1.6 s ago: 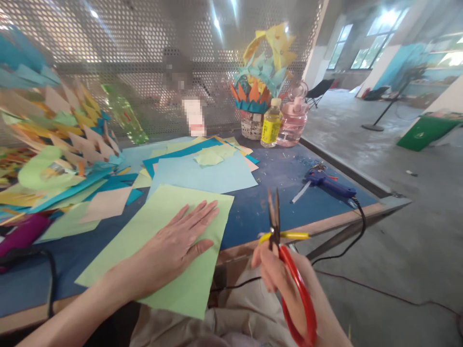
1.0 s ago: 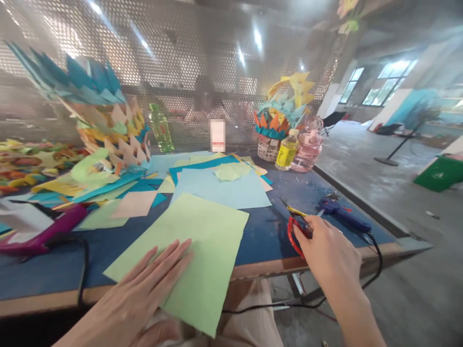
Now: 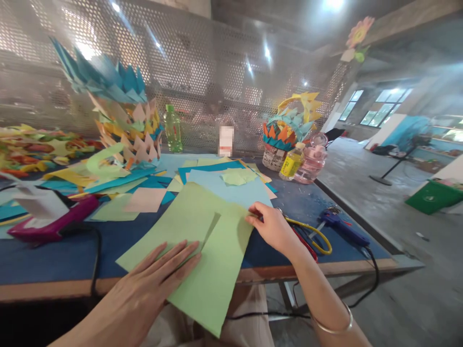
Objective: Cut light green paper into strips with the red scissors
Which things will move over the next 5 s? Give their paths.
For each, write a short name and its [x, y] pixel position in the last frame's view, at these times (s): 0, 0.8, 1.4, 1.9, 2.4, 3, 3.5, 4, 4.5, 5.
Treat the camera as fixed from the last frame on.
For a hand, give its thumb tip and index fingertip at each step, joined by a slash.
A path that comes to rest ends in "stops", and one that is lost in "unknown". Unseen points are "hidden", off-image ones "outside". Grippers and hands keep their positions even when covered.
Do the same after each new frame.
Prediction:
light green paper strip: [226, 255] [223, 222] [217, 176] [198, 170] [196, 176] [200, 187] [201, 187] [200, 185] [199, 182] [196, 182]
small light green paper piece: [234, 177] [234, 177] [234, 177] [231, 175] [223, 157] [208, 182] [205, 184] [203, 185] [201, 182] [198, 184]
left hand: [160, 287]/[202, 260] [197, 223]/[206, 197] [210, 185]/[210, 183] [197, 180]/[198, 177] [195, 179]/[193, 176] [200, 178]/[201, 180] [208, 183]/[209, 185] [200, 183]/[205, 178] [197, 180]/[199, 177] [196, 176]/[197, 175]
right hand: [249, 217]/[249, 217] [261, 191]/[260, 192] [249, 149]/[248, 151] [230, 182]/[240, 181] [228, 164]/[228, 164] [214, 193]/[216, 187] [214, 194]/[217, 186] [217, 178]/[223, 180] [203, 192]/[213, 197] [199, 197]/[210, 199]

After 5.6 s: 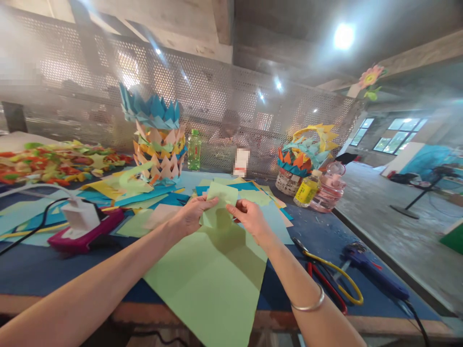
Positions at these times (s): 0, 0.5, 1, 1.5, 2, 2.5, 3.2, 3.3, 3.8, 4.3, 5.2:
red and yellow handled scissors: [321, 267] [321, 267] [321, 267] [321, 267] [321, 267] [321, 267] [321, 267] [321, 267] [319, 268] [283, 245] [242, 217]
light green paper strip: [220, 205] [220, 209] [221, 209] [220, 209] [223, 207] [218, 199] [214, 202] [215, 201] [215, 201] [214, 202] [205, 193]
left hand: [221, 201]/[222, 201] [222, 204]/[224, 204] [222, 204]/[225, 204] [220, 197]/[223, 202] [227, 215]/[228, 208] [220, 207]/[221, 200] [223, 201]/[221, 196] [223, 201]/[221, 197] [224, 202]/[223, 195] [223, 200]/[220, 194] [211, 187]/[213, 184]
right hand: [227, 207]/[235, 213] [229, 207]/[237, 213] [229, 207]/[238, 213] [231, 206]/[240, 213] [232, 205]/[240, 211] [223, 213]/[232, 216] [247, 212]/[246, 213] [278, 220]/[275, 225] [333, 285]/[324, 265] [284, 258]/[280, 230] [230, 218]/[237, 218]

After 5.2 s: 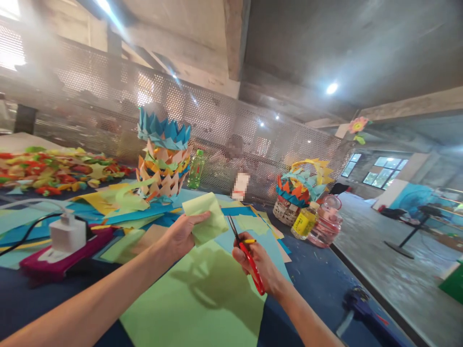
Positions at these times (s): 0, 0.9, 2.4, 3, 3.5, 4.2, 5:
light green paper strip: [207, 218] [208, 219] [209, 220] [212, 223] [212, 224] stops
left hand: [214, 213]/[216, 209] [215, 215]/[216, 212] [216, 215]/[215, 210] [220, 219]/[218, 214] [221, 220]/[219, 215] [222, 221]/[220, 215] [224, 223]/[224, 218]
right hand: [232, 250]/[237, 250] [228, 254]/[234, 253] [226, 255]/[233, 263] [226, 254]/[236, 263] [225, 254]/[235, 263] [227, 257]/[237, 266] [228, 253]/[240, 266]

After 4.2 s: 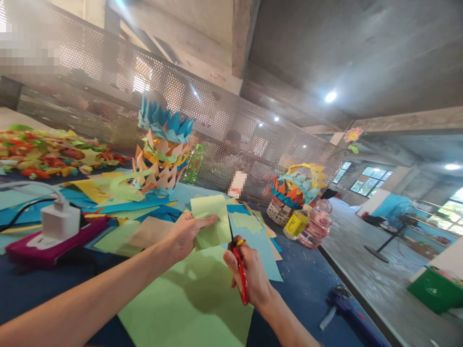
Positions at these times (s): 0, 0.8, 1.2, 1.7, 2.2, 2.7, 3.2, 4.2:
left hand: [221, 218]/[219, 212] [223, 219]/[222, 215] [223, 220]/[221, 214] [223, 220]/[223, 215] [223, 221]/[223, 216] [225, 222]/[224, 218] [226, 223]/[223, 218] [227, 226]/[226, 222]

